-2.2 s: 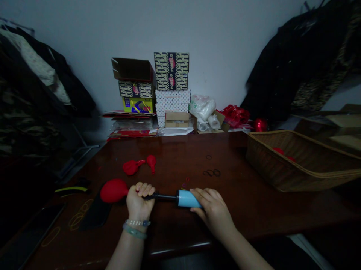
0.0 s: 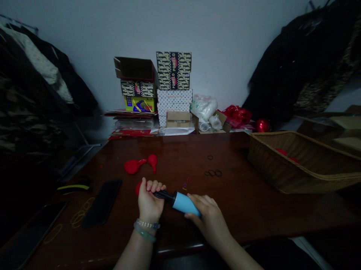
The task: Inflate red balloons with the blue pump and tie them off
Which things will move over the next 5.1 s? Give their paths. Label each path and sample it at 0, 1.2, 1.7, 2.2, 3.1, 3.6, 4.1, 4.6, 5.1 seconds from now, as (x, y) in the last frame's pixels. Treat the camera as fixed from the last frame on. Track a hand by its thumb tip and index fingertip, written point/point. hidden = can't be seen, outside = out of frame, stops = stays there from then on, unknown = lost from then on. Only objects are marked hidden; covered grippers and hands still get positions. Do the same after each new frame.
red balloon: (138, 189) (130, 182) (121, 184) (132, 185) (131, 185) (114, 187) (131, 184) (114, 187) (128, 185)
left hand: (147, 177)/(148, 191) (148, 179)/(145, 192) (139, 179)/(135, 194) (148, 180)/(146, 194) (150, 180)/(146, 194) (134, 181)/(129, 193) (150, 180)/(146, 193) (135, 181)/(129, 193) (147, 180)/(143, 193)

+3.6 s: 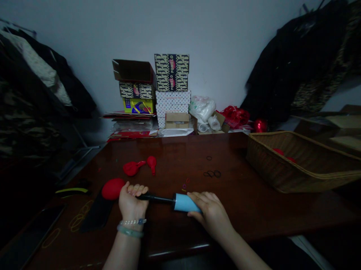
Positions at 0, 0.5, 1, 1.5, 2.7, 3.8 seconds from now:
red balloon: (113, 189) (131, 185) (113, 189) (128, 187) (131, 188) (127, 187)
left hand: (134, 182)/(129, 195) (150, 181)/(146, 195) (134, 183)/(129, 194) (147, 181)/(143, 195) stops

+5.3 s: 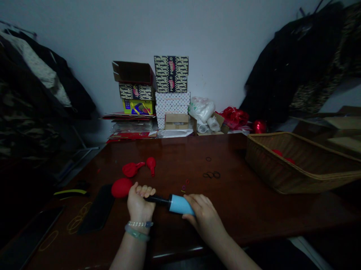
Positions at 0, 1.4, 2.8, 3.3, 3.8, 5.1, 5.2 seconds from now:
red balloon: (121, 188) (114, 191) (128, 191) (114, 193) (130, 190) (130, 191) (127, 192)
left hand: (141, 182)/(137, 195) (133, 184)/(129, 196) (147, 185)/(143, 197) (135, 185)/(131, 197) (150, 184)/(145, 197) (149, 186)/(145, 198) (144, 185)/(141, 197)

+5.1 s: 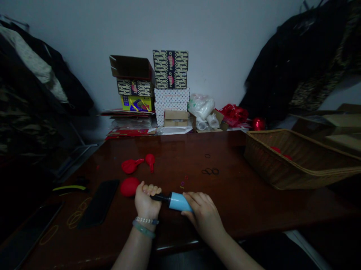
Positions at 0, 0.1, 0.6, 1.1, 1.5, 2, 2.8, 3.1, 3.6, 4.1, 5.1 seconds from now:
red balloon: (129, 187) (126, 188) (120, 188) (119, 189) (114, 190) (124, 188) (128, 188) (110, 191) (114, 189) (115, 191) (110, 193)
left hand: (148, 182)/(144, 194) (143, 181)/(140, 193) (139, 181)/(135, 194) (137, 181)/(136, 193) (133, 182)/(130, 194) (142, 181)/(140, 194) (147, 181)/(145, 195) (131, 181)/(129, 193) (135, 181)/(133, 194) (133, 181)/(132, 193) (130, 181)/(130, 193)
right hand: (185, 212)/(183, 195) (185, 211)/(184, 194) (187, 209)/(185, 193) (187, 210)/(185, 193) (190, 207)/(187, 190) (185, 210)/(184, 192) (186, 211)/(184, 195) (188, 207)/(186, 190) (188, 210)/(184, 192) (188, 210)/(183, 192) (190, 208)/(185, 190)

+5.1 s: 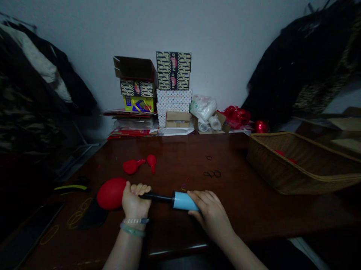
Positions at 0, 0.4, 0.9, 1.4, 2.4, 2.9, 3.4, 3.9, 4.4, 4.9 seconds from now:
red balloon: (112, 194) (114, 192) (121, 191) (111, 193) (115, 192) (108, 194) (108, 194) (112, 192) (105, 195) (112, 191)
left hand: (132, 181)/(132, 194) (136, 181)/(135, 194) (139, 180)/(140, 194) (133, 182)/(132, 195) (137, 181)/(136, 194) (132, 181)/(131, 194) (132, 181)/(131, 194) (136, 180)/(135, 193) (131, 182)/(129, 195) (137, 179)/(136, 194)

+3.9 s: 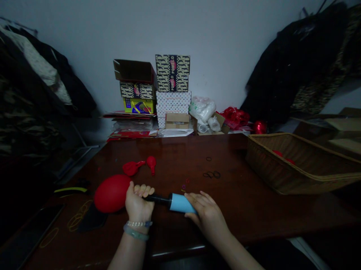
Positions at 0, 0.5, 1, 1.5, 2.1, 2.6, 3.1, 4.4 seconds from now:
red balloon: (112, 194) (106, 197) (113, 193) (106, 192) (110, 189) (113, 189) (116, 190) (95, 194)
left hand: (136, 181)/(135, 194) (131, 183)/(129, 196) (137, 181)/(136, 195) (132, 181)/(129, 195) (137, 180)/(133, 194) (140, 182)/(136, 195) (142, 182)/(138, 195) (126, 182)/(121, 196)

